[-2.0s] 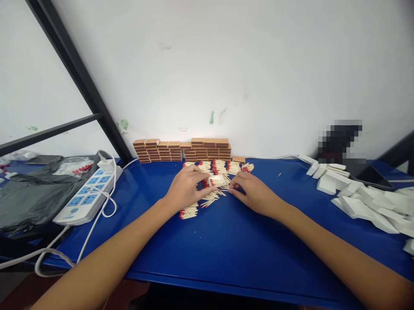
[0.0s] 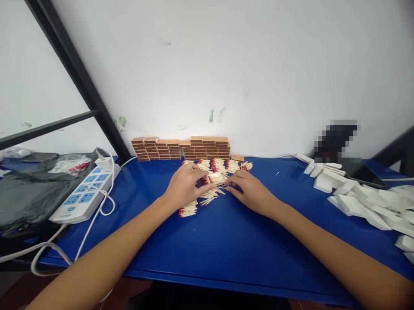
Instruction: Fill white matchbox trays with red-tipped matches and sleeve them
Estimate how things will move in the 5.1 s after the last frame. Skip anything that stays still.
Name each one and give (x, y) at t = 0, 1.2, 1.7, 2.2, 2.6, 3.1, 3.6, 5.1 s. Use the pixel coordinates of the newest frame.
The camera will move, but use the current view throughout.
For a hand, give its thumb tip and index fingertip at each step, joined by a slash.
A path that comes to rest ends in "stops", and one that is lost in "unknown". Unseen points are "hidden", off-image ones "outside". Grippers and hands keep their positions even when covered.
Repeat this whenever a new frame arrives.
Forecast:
white matchbox tray with matches: (215, 178) (216, 177) (215, 175) (214, 176) (215, 181) (221, 184) (214, 176) (216, 180)
red-tipped match: hidden hidden (222, 183) (223, 183) (231, 180) hidden hidden hidden
right hand: (228, 187)/(227, 187) (232, 182)/(232, 184) (229, 184)/(229, 186) (230, 184)/(230, 187) (237, 178)/(237, 183) (231, 181)/(229, 185) (229, 183)/(229, 185) (234, 188)/(236, 190)

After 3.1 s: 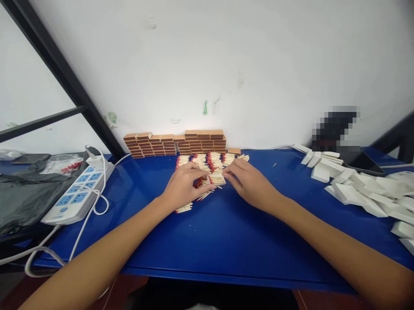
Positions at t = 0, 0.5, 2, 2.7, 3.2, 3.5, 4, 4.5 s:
white matchbox tray with matches: (217, 179) (209, 171) (211, 175) (213, 177) (218, 182) (222, 187) (212, 174) (209, 173)
left hand: (215, 187)/(210, 176) (208, 178)/(203, 170) (213, 182)/(206, 175) (212, 185)/(207, 174) (216, 191)/(213, 178) (221, 196)/(218, 182) (212, 180)/(206, 174) (209, 180)/(203, 174)
right hand: (226, 175)/(224, 179) (225, 177)/(225, 179) (230, 182)/(232, 184) (230, 184)/(233, 187) (230, 178)/(233, 181) (225, 183)/(227, 185) (229, 180)/(230, 179) (230, 178)/(232, 181)

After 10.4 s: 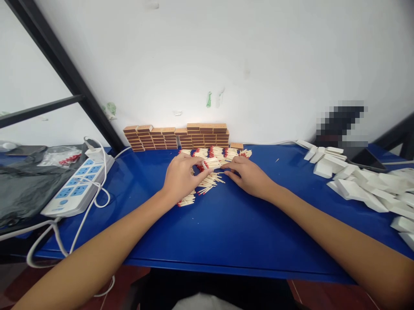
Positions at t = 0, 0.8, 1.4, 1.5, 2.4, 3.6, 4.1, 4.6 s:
white matchbox tray with matches: (212, 164) (215, 169) (221, 176) (222, 177) (224, 180) (218, 172) stops
closed brown matchbox: hidden hidden hidden hidden hidden (256, 184) (239, 173) (254, 152)
left hand: (212, 170)/(205, 167) (215, 176)/(208, 169) (220, 185)/(216, 172) (221, 187)/(217, 173) (222, 188)/(219, 173) (217, 178)/(212, 168) stops
right hand: (226, 172)/(221, 170) (235, 165)/(234, 167) (228, 173)/(226, 175) (228, 173)/(227, 175) (226, 175)/(227, 177) (254, 192)/(260, 183) (240, 183)/(238, 172) (248, 160)/(255, 155)

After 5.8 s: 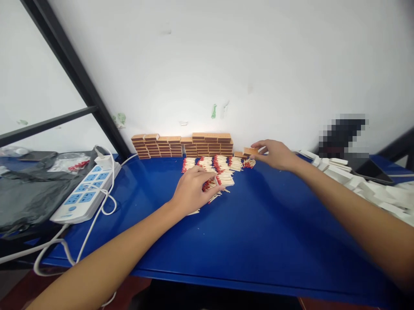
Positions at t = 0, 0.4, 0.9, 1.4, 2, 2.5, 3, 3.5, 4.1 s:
white matchbox tray with matches: (225, 179) (224, 178) (224, 179) (224, 183) (222, 182) (222, 177) (219, 175) (208, 164) (211, 164)
closed brown matchbox: (251, 152) (240, 152) (245, 150) (177, 133) (169, 134) (162, 135) stops
brown matchbox sleeve: (239, 154) (239, 154) (239, 154) (239, 154) (239, 154) (239, 154) (241, 154) (232, 156) (226, 161)
left hand: (224, 188)/(218, 178) (224, 189)/(218, 178) (224, 189)/(218, 177) (225, 191)/(219, 180) (225, 190)/(218, 180) (223, 185)/(216, 175) (219, 181)/(214, 173) (209, 171)/(204, 165) (208, 169)/(204, 163)
right hand: (251, 157)/(251, 151) (243, 158)/(241, 152) (247, 156)/(247, 149) (184, 138)/(183, 131) (165, 138)/(164, 138) (244, 131)/(245, 134) (245, 157)/(245, 156) (239, 160)/(239, 154) (234, 167)/(231, 159)

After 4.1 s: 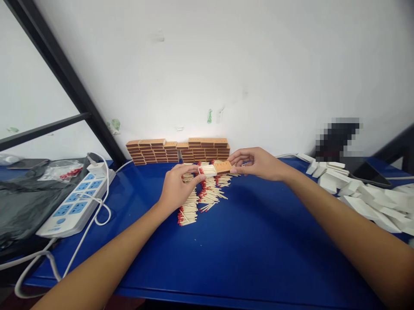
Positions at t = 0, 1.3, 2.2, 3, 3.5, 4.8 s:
white matchbox tray with matches: (207, 171) (206, 170) (204, 172) (202, 173) (202, 172) (200, 177)
brown matchbox sleeve: (223, 167) (220, 167) (217, 168) (214, 170) (214, 168) (207, 175)
left hand: (204, 176)/(201, 170) (204, 176)/(200, 168) (204, 174)/(198, 171) (207, 174)/(200, 170) (201, 170)/(200, 170) (209, 186)/(209, 168)
right hand: (231, 173)/(228, 164) (229, 171)/(226, 163) (225, 175)/(223, 165) (223, 175)/(221, 166) (221, 173)/(217, 165) (215, 177)/(206, 169)

